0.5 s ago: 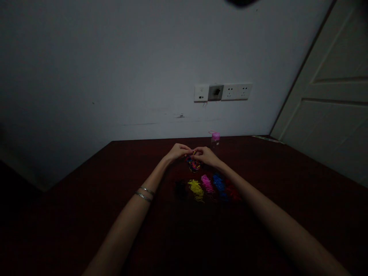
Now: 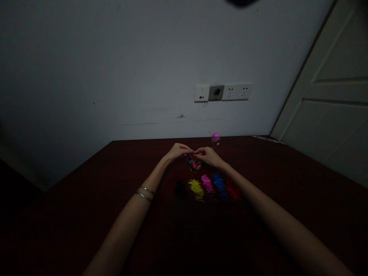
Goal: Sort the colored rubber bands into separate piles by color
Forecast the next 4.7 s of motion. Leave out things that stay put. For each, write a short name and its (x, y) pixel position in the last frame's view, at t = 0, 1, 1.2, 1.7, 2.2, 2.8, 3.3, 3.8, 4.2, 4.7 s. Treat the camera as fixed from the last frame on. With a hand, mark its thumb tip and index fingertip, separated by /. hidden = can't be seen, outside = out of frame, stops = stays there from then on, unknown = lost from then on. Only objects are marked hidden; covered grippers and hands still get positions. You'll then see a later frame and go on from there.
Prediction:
pink rubber band: (194, 153) (193, 152) (192, 151) (193, 151) (205, 169) (206, 177) hidden hidden hidden hidden
left hand: (193, 151)/(193, 152) (191, 151)/(192, 152) (191, 151)/(191, 152) (191, 152)/(191, 153) (204, 169)/(205, 170) (205, 178)/(205, 178) (191, 156)/(189, 160) (181, 153)/(182, 156) stops
right hand: (195, 156)/(194, 156) (198, 156)/(196, 157) (199, 156)/(197, 157) (203, 157)/(201, 155) (220, 157)/(218, 156) (219, 158)/(218, 158) (214, 161)/(211, 159) (205, 163)/(203, 161) (206, 163)/(203, 162) (206, 160)/(205, 159)

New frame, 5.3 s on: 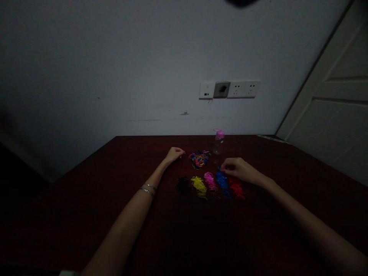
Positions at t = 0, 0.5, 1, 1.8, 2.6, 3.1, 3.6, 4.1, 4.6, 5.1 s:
red rubber band: hidden hidden hidden (188, 156) (185, 146) (187, 140) (195, 145) (230, 171) (235, 179) hidden
left hand: (184, 152)/(185, 154) (184, 152)/(185, 154) (186, 155)/(186, 156) (186, 156)/(186, 157) (181, 146)/(182, 147) (185, 139)/(185, 140) (191, 144)/(192, 146) (225, 168)/(227, 170) (234, 178)/(234, 178) (200, 150)/(200, 152)
right hand: (224, 170)/(222, 171) (229, 172)/(225, 172) (235, 160)/(233, 161) (233, 161)/(232, 163) stops

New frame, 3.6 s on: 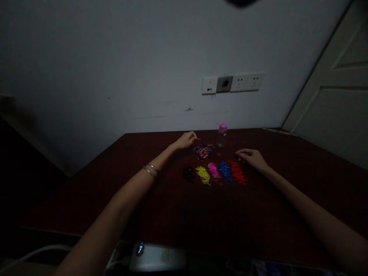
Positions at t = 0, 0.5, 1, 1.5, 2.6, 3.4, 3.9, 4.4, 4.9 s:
red rubber band: (199, 139) (233, 162) (238, 169) hidden hidden hidden hidden hidden hidden
pink rubber band: hidden hidden hidden hidden hidden (209, 153) (210, 147) (214, 162) hidden
left hand: (195, 138)/(196, 140) (229, 159)/(230, 161) (237, 168)/(237, 168) (204, 144)/(204, 145) (180, 141)/(182, 143) stops
right hand: (236, 153)/(236, 155) (237, 153)/(236, 155) (237, 154)/(235, 155) (235, 153)/(235, 156) (218, 153)/(218, 154) (210, 154)/(210, 157) (211, 149)/(211, 151) (218, 161)/(216, 164) (220, 160)/(218, 163)

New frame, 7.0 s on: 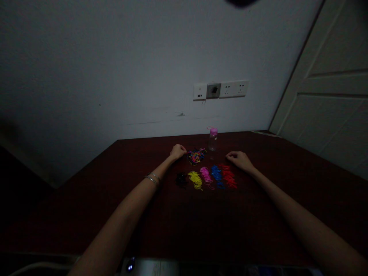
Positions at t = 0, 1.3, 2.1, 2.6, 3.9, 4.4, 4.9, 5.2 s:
red rubber band: (187, 153) (224, 166) hidden hidden hidden hidden hidden hidden
yellow rubber band: hidden hidden hidden hidden (200, 152) (197, 164) (196, 173) hidden
left hand: (186, 153)/(186, 152) (220, 165)/(222, 166) (193, 146)/(193, 147) (181, 147)/(181, 148) (179, 147)/(180, 147) (179, 147)/(180, 147) (180, 148)/(181, 148) (183, 150)/(184, 151)
right hand: (228, 157)/(226, 158) (228, 157)/(226, 158) (228, 158)/(226, 159) (224, 157)/(224, 158) (202, 153)/(201, 154) (199, 165)/(200, 167) (202, 172)/(200, 173) (217, 158)/(216, 160)

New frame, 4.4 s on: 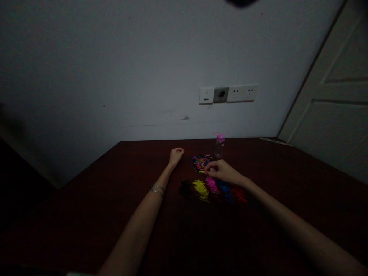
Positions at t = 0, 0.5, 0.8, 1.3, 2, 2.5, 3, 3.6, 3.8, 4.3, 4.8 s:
yellow rubber band: (202, 172) (201, 181) hidden hidden hidden hidden hidden hidden hidden hidden hidden
blue rubber band: hidden hidden hidden hidden (192, 163) (191, 162) (198, 157) (224, 179) (225, 182) hidden hidden
left hand: (183, 152)/(184, 152) (184, 153)/(185, 152) (188, 155)/(188, 155) (189, 162)/(190, 160) (192, 165)/(192, 162) (188, 162)/(190, 163) (196, 156)/(197, 158) (222, 178)/(223, 179) (224, 182)/(225, 181) (211, 164)/(213, 163) (179, 150)/(180, 151)
right hand: (205, 173)/(206, 175) (208, 181)/(206, 181) (224, 166)/(222, 167) (229, 166)/(227, 166) stops

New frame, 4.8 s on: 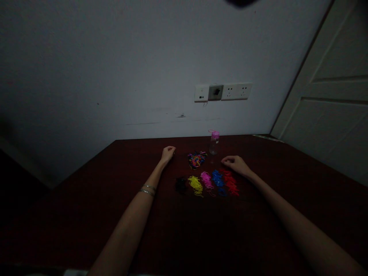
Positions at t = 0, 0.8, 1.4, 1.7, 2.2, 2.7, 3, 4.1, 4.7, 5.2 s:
right hand: (223, 162)/(222, 163) (228, 183)/(224, 185) (225, 183)/(222, 185) (228, 183)/(226, 185) (227, 182)/(224, 185) (219, 172)/(218, 174) (218, 162)/(217, 164) (209, 157)/(207, 156) (210, 156)/(209, 157) (211, 147)/(210, 148)

